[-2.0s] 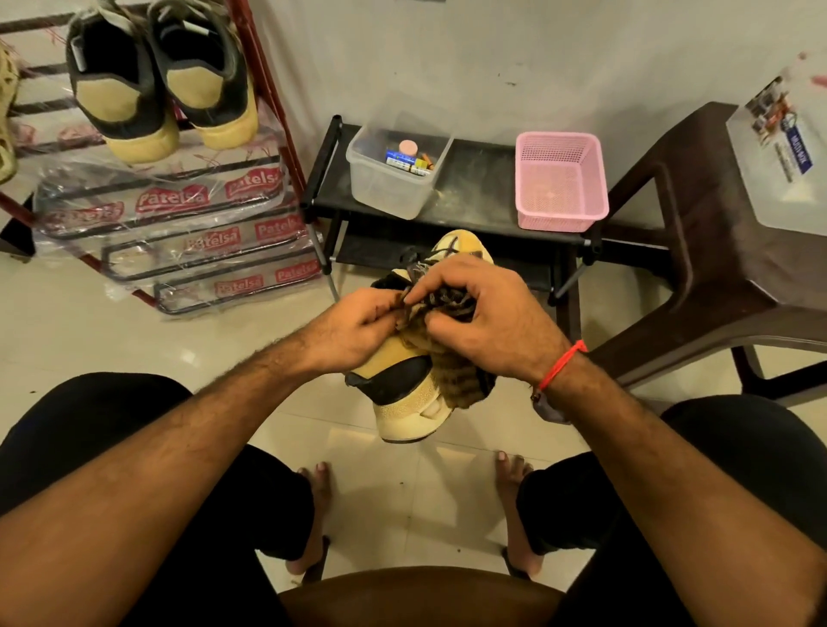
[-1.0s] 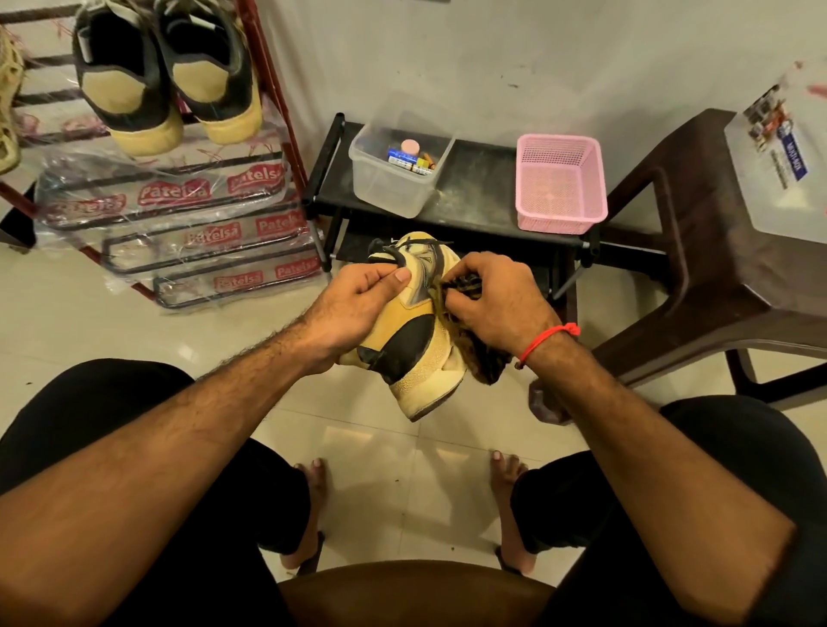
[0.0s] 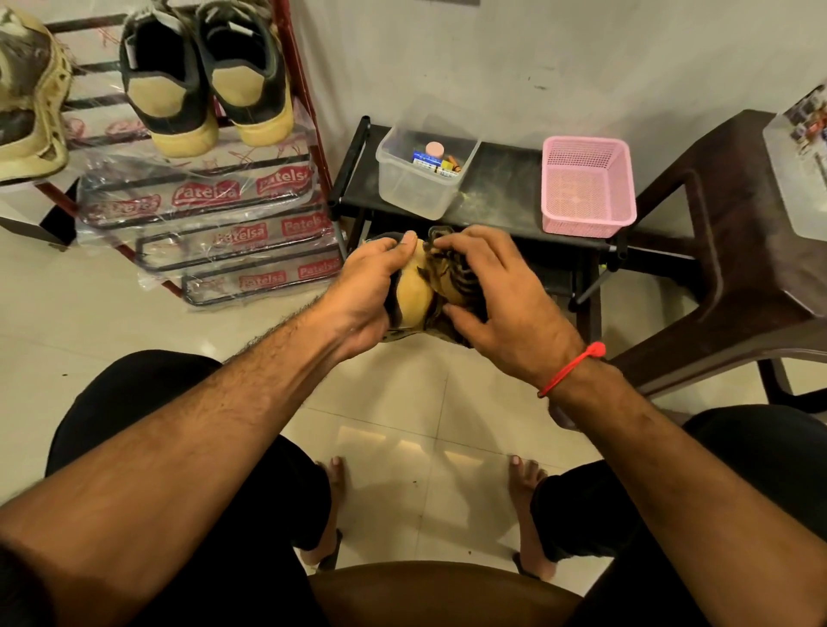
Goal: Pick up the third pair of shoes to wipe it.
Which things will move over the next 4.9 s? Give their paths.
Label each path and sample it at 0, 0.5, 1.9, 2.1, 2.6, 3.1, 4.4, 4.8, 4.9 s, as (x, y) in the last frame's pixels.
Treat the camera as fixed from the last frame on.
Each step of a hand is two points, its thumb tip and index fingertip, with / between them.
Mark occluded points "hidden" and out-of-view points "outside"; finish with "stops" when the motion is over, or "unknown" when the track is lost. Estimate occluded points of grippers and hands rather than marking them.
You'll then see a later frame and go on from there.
yellow and grey sneaker with black heel: (411, 295) (431, 303) (432, 297) (411, 311) (454, 309) (408, 327) (423, 304) (430, 310) (421, 314)
brown checked cloth: (452, 278) (466, 267) (494, 223) (442, 252) (504, 221) (463, 269) (491, 254) (489, 244) (474, 248)
left hand: (412, 236)/(426, 255) (408, 217)/(472, 265) (417, 219)/(413, 175) (379, 209)/(369, 179) (457, 258)/(458, 233) (420, 240)/(397, 211) (436, 256)/(442, 221) (433, 253)/(439, 224) (427, 251)/(428, 222)
right hand: (442, 311)/(440, 246) (458, 276)/(454, 236) (492, 228)/(507, 175) (434, 281)/(431, 240) (511, 229)/(506, 187) (457, 269)/(464, 235) (489, 242)/(489, 213) (478, 256)/(487, 226) (469, 270)/(476, 239)

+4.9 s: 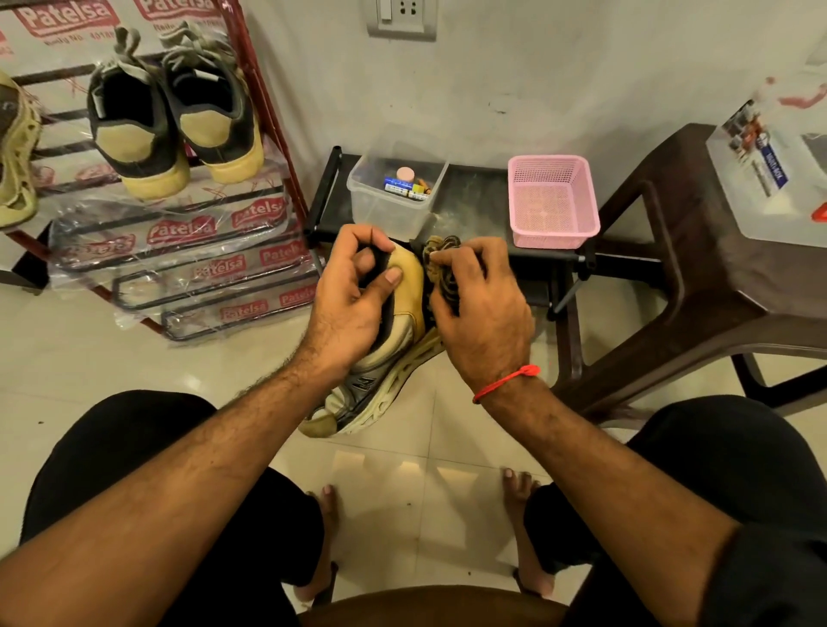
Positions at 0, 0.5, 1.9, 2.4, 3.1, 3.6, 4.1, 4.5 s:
yellow and grey sneaker with black heel: (394, 339) (375, 367) (393, 387) (362, 300) (349, 303) (336, 299) (349, 290) (401, 259)
brown checked cloth: (442, 271) (430, 316) (403, 335) (393, 385) (404, 346) (446, 356) (463, 383) (506, 331)
left hand: (397, 276)/(394, 250) (369, 270)/(359, 250) (374, 274)/(368, 225) (320, 254)/(311, 216) (302, 260)/(289, 235) (274, 276)/(274, 234) (275, 263)/(277, 250) (364, 245)/(350, 221)
right hand: (439, 292)/(442, 263) (406, 335)/(422, 309) (393, 312)/(390, 284) (375, 392)/(369, 369) (390, 330)/(390, 311) (422, 323)/(424, 311) (410, 322)/(437, 313) (475, 246)/(488, 260)

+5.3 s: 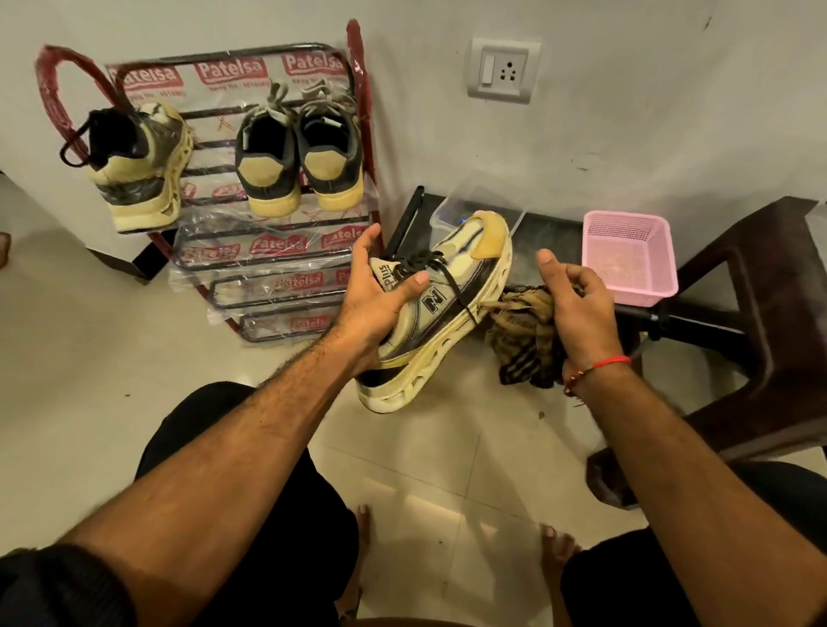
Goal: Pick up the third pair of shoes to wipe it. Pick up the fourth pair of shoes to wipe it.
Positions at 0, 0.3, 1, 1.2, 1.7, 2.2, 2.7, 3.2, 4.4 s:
yellow and grey sneaker with black heel: (437, 308) (395, 264) (191, 184) (196, 159) (209, 161) stops
yellow and grey sneaker with grey heel: (140, 168) (140, 168) (140, 168) (140, 168) (140, 168) (147, 181) (76, 152) (304, 238) (475, 372)
brown checked cloth: (526, 336) (456, 282) (353, 249) (350, 248) (344, 241) (328, 248) (337, 240) (446, 225) (504, 335)
left hand: (432, 290)/(381, 227) (399, 282)/(349, 196) (167, 146)/(136, 105) (177, 124)/(159, 80) (189, 98)/(175, 87) (157, 164)/(142, 171) (29, 83)/(0, 61) (282, 183)/(277, 164) (485, 288)/(489, 315)
right hand: (537, 254)/(536, 271) (456, 282)/(478, 243) (344, 246)/(350, 205) (344, 244)/(353, 204) (338, 237)/(346, 200) (324, 246)/(328, 207) (333, 239)/(343, 195) (465, 216)/(473, 192) (509, 339)/(498, 311)

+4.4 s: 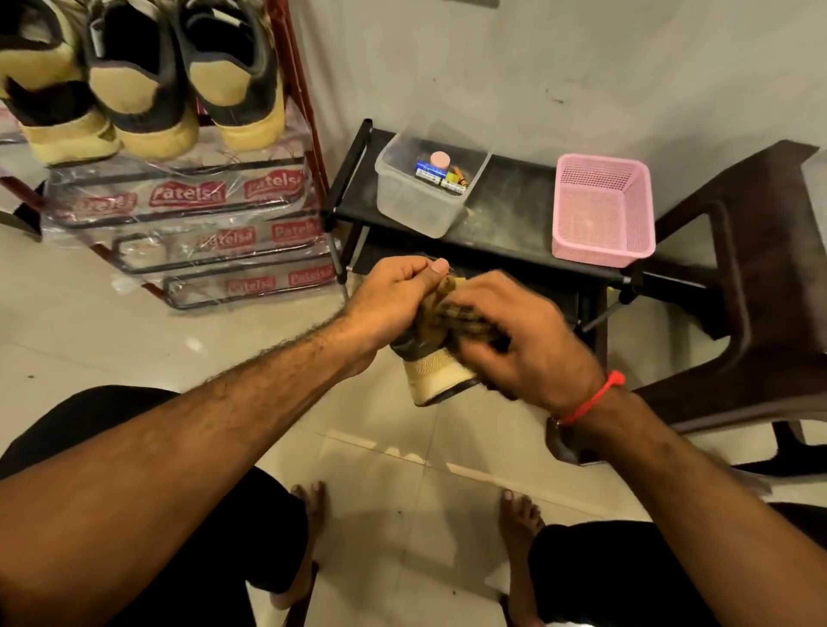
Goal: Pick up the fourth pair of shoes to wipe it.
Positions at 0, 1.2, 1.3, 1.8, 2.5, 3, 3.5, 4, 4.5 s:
yellow and grey sneaker with grey heel: (433, 346) (429, 331) (437, 341) (440, 349) (444, 336) (458, 311) (430, 279) (451, 294) (433, 285)
brown checked cloth: (463, 321) (428, 349) (469, 304) (449, 300) (451, 293) (549, 234) (446, 272) (499, 234) (467, 283)
left hand: (440, 259)/(445, 292) (434, 264)/(446, 295) (434, 264)/(446, 293) (430, 246)/(462, 296) (437, 252)/(466, 280) (445, 292)/(438, 229) (416, 245)/(412, 195) (451, 253)/(443, 187) (424, 251)/(409, 187)
right hand: (468, 325)/(455, 290) (444, 349)/(426, 323) (466, 311)/(453, 286) (455, 308)/(443, 278) (447, 307)/(437, 274) (537, 211)/(547, 186) (438, 300)/(443, 257) (500, 232)/(505, 206) (459, 272)/(472, 251)

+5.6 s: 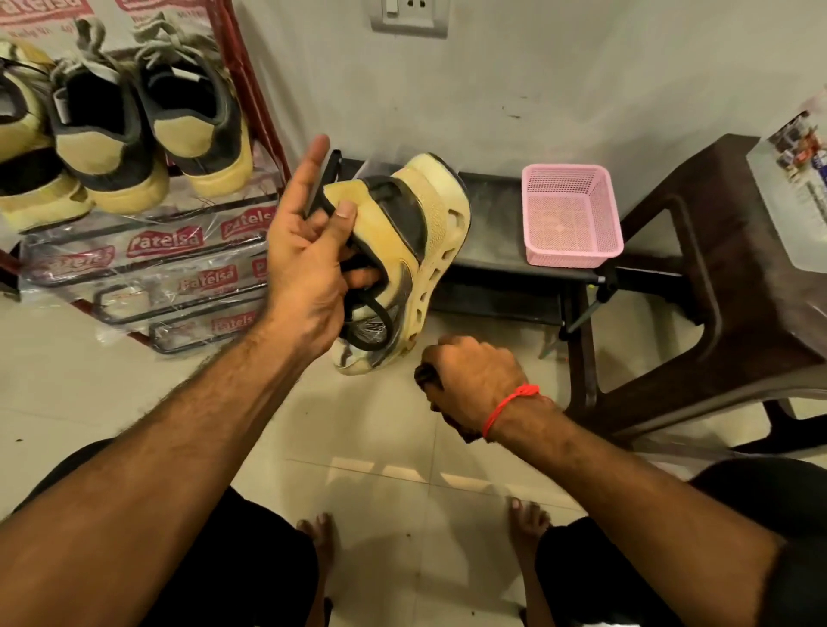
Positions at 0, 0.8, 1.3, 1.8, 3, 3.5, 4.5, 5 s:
yellow and grey sneaker with grey heel: (398, 259) (409, 368) (393, 289) (396, 276) (406, 312) (452, 341) (426, 381) (422, 370)
brown checked cloth: (433, 385) (446, 253) (415, 296) (406, 321) (469, 268) (483, 254) (430, 304) (432, 281)
left hand: (358, 215)/(329, 156) (443, 313)/(406, 204) (392, 257)/(330, 170) (368, 240)/(320, 182) (405, 280)/(362, 171) (406, 250)/(359, 184) (404, 292)/(357, 217) (394, 280)/(353, 205)
right hand: (419, 363)/(426, 348) (437, 276)/(434, 219) (418, 332)/(414, 289) (408, 329)/(413, 291) (472, 244)/(475, 220) (486, 223)/(489, 206) (433, 295)/(423, 263) (438, 282)/(431, 253)

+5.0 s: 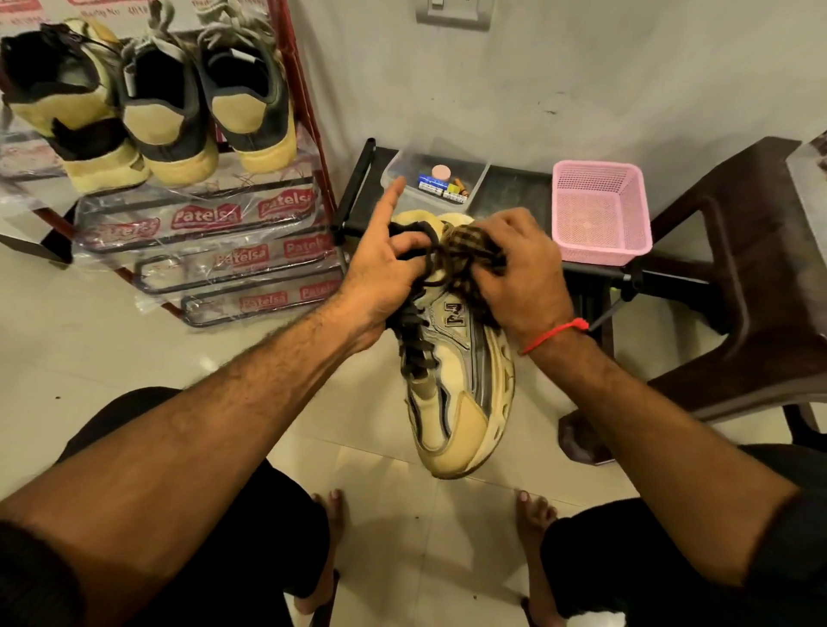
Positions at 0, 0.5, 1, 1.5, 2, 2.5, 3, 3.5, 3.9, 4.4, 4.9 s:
yellow and grey sneaker with grey heel: (450, 346) (440, 328) (419, 328) (416, 318) (410, 322) (420, 318) (418, 332) (414, 346) (400, 326) (410, 322) (402, 297)
brown checked cloth: (465, 261) (486, 257) (438, 286) (439, 305) (430, 307) (454, 300) (459, 286) (455, 313) (422, 319) (432, 310) (451, 318)
left hand: (428, 258)/(393, 186) (424, 249)/(390, 175) (402, 246)/(373, 188) (411, 229)/(394, 179) (430, 252)/(426, 193) (423, 247)/(412, 185) (423, 250)/(417, 195) (403, 267)/(398, 216) (389, 249)/(384, 205) (393, 238)/(388, 206) (373, 226)/(360, 196)
right hand: (471, 262)/(466, 234) (496, 249)/(492, 220) (420, 303)/(421, 279) (440, 291)/(431, 276) (440, 284)/(439, 276) (456, 287)/(459, 285) (451, 288)/(453, 287) (438, 274)/(441, 273) (418, 325)/(414, 307) (417, 330)/(416, 315) (439, 329)/(437, 316)

